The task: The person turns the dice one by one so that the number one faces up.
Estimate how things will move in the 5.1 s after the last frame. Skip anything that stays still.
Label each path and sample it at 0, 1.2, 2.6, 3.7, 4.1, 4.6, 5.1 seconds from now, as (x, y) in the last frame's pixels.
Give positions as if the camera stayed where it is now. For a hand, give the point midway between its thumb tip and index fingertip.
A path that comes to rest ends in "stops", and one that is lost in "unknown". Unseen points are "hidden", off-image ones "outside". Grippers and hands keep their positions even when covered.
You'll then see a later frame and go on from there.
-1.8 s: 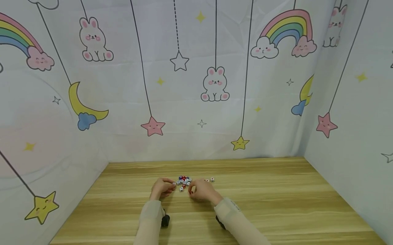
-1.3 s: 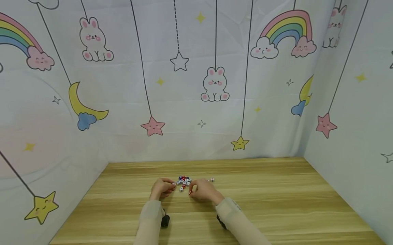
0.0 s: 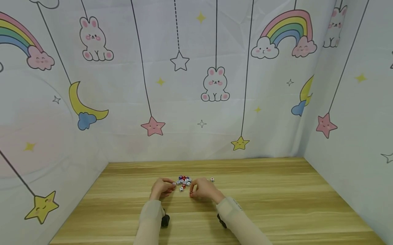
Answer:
red die: (191, 195) (204, 184) hidden (209, 187) stops
right hand: (188, 192) (200, 184) (195, 184) (180, 188) (179, 190) stops

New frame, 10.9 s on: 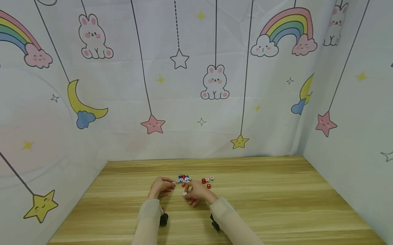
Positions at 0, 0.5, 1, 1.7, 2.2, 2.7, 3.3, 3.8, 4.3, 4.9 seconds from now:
white die: (185, 194) (185, 193) (185, 192) (186, 193) (186, 193) (186, 194) (186, 193) (202, 178) (215, 182) (214, 183)
right hand: (182, 194) (180, 193) (181, 192) (183, 191) (182, 191) (182, 193) (183, 194) (198, 179) (212, 182) (209, 182)

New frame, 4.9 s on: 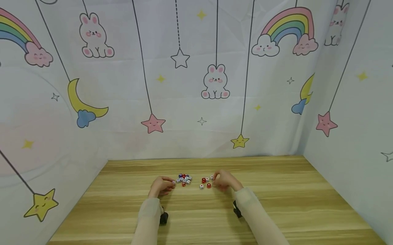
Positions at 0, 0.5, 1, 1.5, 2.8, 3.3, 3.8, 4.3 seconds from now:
white die: (188, 182) (188, 182) (188, 182) (188, 182) (187, 187) stops
right hand: (210, 181) (197, 178) (184, 181) (184, 182) (183, 188) stops

